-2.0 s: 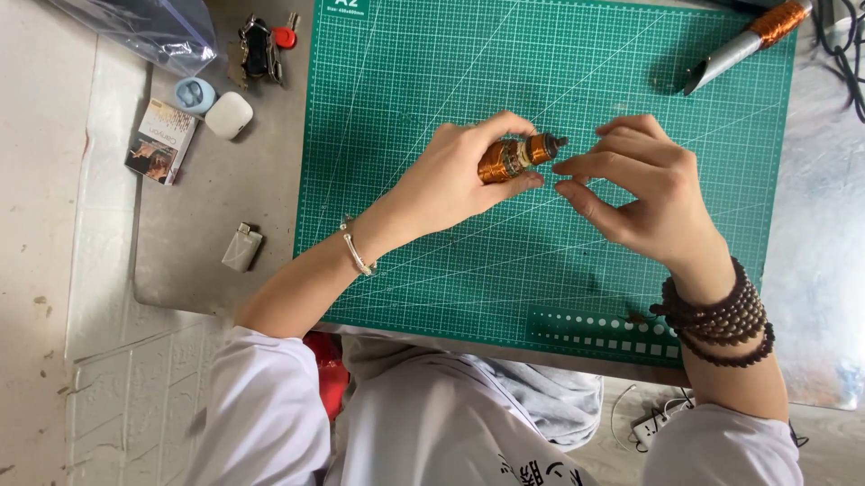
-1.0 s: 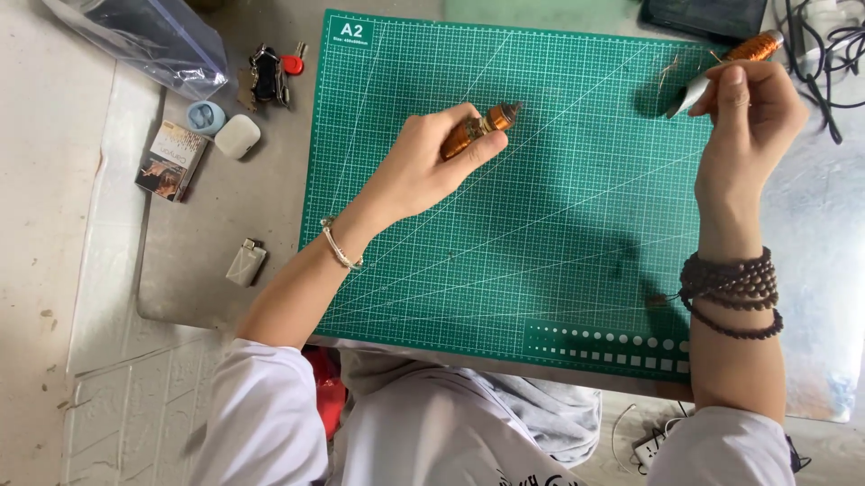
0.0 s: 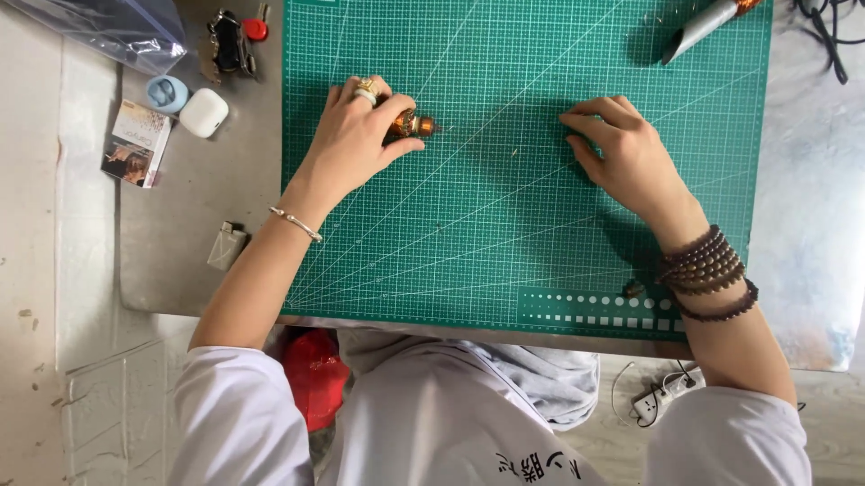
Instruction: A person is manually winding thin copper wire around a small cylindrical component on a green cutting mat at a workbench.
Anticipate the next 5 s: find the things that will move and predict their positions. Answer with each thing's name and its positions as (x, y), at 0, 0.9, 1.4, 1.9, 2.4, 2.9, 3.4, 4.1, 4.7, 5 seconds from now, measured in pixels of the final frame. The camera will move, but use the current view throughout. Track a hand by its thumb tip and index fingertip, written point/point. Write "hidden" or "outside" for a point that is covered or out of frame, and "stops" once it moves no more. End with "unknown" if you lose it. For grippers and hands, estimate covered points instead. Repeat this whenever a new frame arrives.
copper-wound motor armature: (400, 123) (389, 140) stops
thin copper wire piece: hidden hidden hidden (561, 135) (558, 140) (559, 147) stops
left hand: (419, 146)/(406, 109) (513, 146)/(500, 149) (539, 120)/(525, 100) (561, 133)/(554, 142) (549, 143)/(546, 143) (547, 149)/(556, 148) (553, 152)/(560, 150) (553, 144)/(561, 149) (551, 154)/(565, 151) (553, 155)/(556, 157)
right hand: (571, 137)/(562, 116) (573, 128)/(576, 125) (577, 128)/(578, 133) (569, 137)/(568, 138) (570, 145)/(572, 149) (571, 146)/(569, 152) (569, 145)/(567, 151) (576, 137)/(571, 139) (575, 146)/(571, 147) (572, 148)/(573, 154)

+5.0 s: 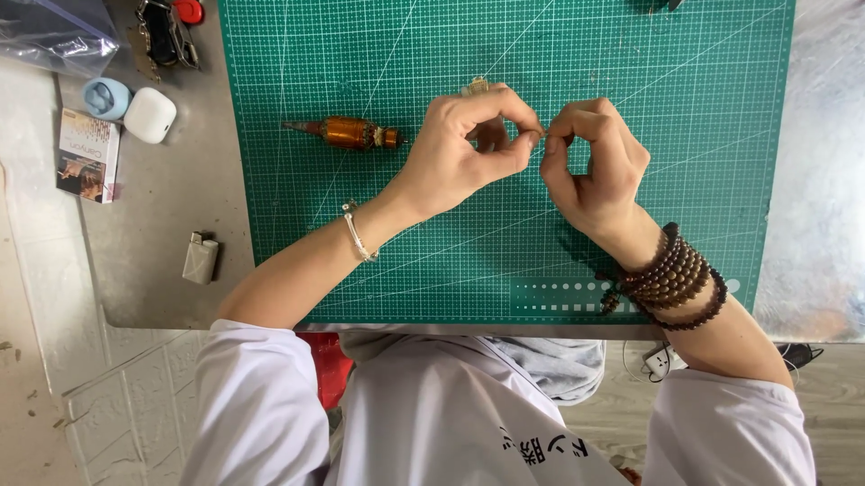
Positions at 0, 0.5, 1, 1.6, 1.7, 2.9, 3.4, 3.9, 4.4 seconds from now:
left hand: (535, 140)/(538, 143) (534, 132)/(533, 142) (544, 134)/(545, 133) (539, 139)/(553, 127) (538, 145)/(553, 132) (529, 128)/(536, 125) (526, 137)/(536, 138) (527, 131)/(533, 140) (525, 131)/(517, 147)
right hand: (558, 127)/(559, 136) (544, 137)/(551, 145) (551, 132)/(555, 137) (544, 128)/(541, 130) (537, 132)/(532, 133) (551, 129)/(538, 135) (551, 134)/(540, 142) (549, 134)/(533, 142) (538, 136)/(536, 136)

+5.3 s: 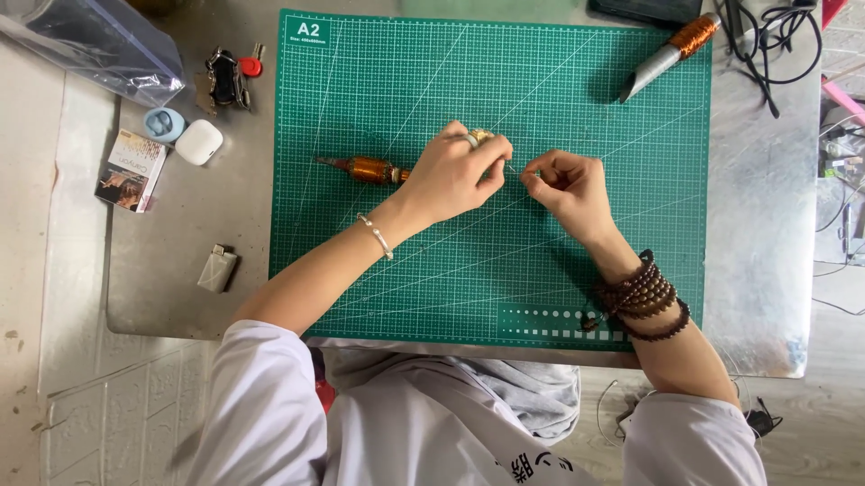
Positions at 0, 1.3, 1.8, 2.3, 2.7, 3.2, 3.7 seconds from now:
thin copper wire piece: (515, 171) (515, 175) (511, 179) (519, 176) (529, 168) (529, 163) (512, 151)
left hand: (502, 158)/(500, 165) (513, 180)/(504, 188) (503, 172)/(499, 181) (510, 175)/(513, 180) (514, 168)/(518, 173) (510, 163)/(516, 169) (506, 156)/(507, 150)
right hand: (525, 180)/(523, 179) (523, 181)/(515, 182) (521, 179)/(512, 181) (517, 182)/(515, 179) (545, 173)/(541, 174) (579, 162)/(573, 170) (606, 143)/(628, 86)

